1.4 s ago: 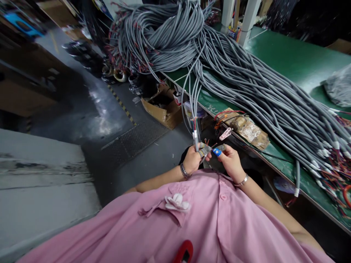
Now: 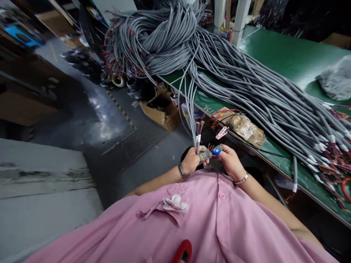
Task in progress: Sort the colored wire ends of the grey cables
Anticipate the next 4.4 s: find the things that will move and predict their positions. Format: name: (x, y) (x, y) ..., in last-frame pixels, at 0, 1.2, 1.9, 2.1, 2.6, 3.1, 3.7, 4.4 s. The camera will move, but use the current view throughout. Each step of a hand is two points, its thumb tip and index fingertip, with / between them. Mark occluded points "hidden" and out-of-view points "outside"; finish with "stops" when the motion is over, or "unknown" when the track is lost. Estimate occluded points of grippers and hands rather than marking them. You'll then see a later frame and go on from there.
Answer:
bunch of grey cables with colored wire ends: (197, 145) (199, 145) (202, 138) stops
left hand: (212, 153)/(208, 158) (214, 155)/(209, 160) (215, 145)/(213, 149) (214, 143)/(213, 148) (217, 146)/(215, 149) (214, 146)/(212, 150) (217, 143)/(215, 146) (217, 145)/(214, 148)
right hand: (215, 150)/(216, 152) (218, 148)/(221, 145) (226, 132)/(220, 137) (231, 131)/(221, 136) (231, 128)/(222, 133) (230, 131)/(221, 134) (230, 131)/(223, 133) (229, 131)/(222, 132)

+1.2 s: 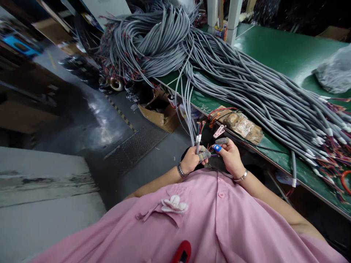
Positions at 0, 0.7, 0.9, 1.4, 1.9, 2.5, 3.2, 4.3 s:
bunch of grey cables with colored wire ends: (197, 145) (199, 137) stops
left hand: (211, 153)/(207, 158) (212, 144)/(210, 148) (211, 142)/(210, 146) (215, 144)/(213, 148) (211, 144)/(209, 148) (214, 141)/(212, 145) (214, 144)/(212, 147) (215, 144)/(212, 148)
right hand: (215, 146)/(219, 143) (223, 130)/(217, 135) (228, 129)/(218, 135) (227, 126)/(219, 131) (227, 129)/(218, 133) (226, 129)/(220, 131) (226, 129)/(219, 130) (230, 127)/(220, 132)

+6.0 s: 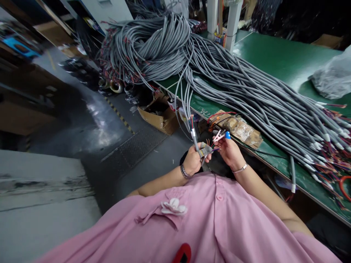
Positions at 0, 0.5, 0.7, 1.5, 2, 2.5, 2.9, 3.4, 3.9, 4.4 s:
left hand: (211, 148)/(207, 152) (213, 147)/(209, 151) (213, 146)/(210, 151) (213, 147)/(210, 151) (210, 148)/(208, 150) (210, 147)/(209, 150) (211, 146)/(209, 150) (210, 148)/(208, 151) (213, 155)/(209, 156) (212, 151)/(210, 156)
right hand: (227, 133)/(217, 137) (225, 131)/(218, 135) (225, 131)/(218, 135) (226, 131)/(218, 136) (228, 131)/(219, 137) (226, 133)/(218, 136) (224, 133)/(219, 135) (227, 132)/(219, 137) (213, 150)/(214, 151) (215, 153)/(215, 150)

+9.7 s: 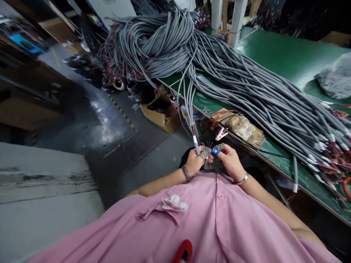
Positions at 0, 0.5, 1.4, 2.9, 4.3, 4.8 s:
bunch of grey cables with colored wire ends: (196, 146) (195, 145) (202, 139) (200, 139) (199, 139) (196, 141)
right hand: (214, 150)/(216, 152) (213, 156)/(216, 157) (229, 131)/(221, 136) (227, 131)/(220, 133) (227, 131)/(221, 132) (230, 132)/(220, 139)

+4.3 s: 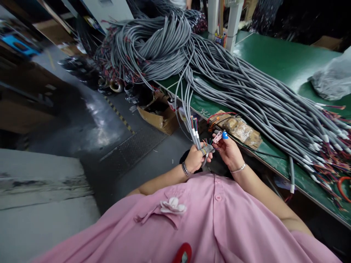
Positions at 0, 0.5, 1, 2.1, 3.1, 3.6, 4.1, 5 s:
bunch of grey cables with colored wire ends: (197, 142) (193, 143) (197, 142) (199, 148) (200, 151) (194, 147) (195, 147) (199, 138)
left hand: (212, 146)/(210, 151) (208, 147)/(206, 151) (212, 145)/(208, 148) (212, 154)/(208, 158) (215, 159)/(212, 162) (208, 150)/(210, 155) (210, 152)/(210, 156) (212, 146)/(213, 152)
right hand: (224, 133)/(219, 134) (227, 134)/(217, 141) (224, 135)/(220, 139) (215, 149)/(216, 151) (211, 152)/(212, 154) (212, 149)/(213, 151) (213, 148)/(213, 151) (225, 133)/(219, 137)

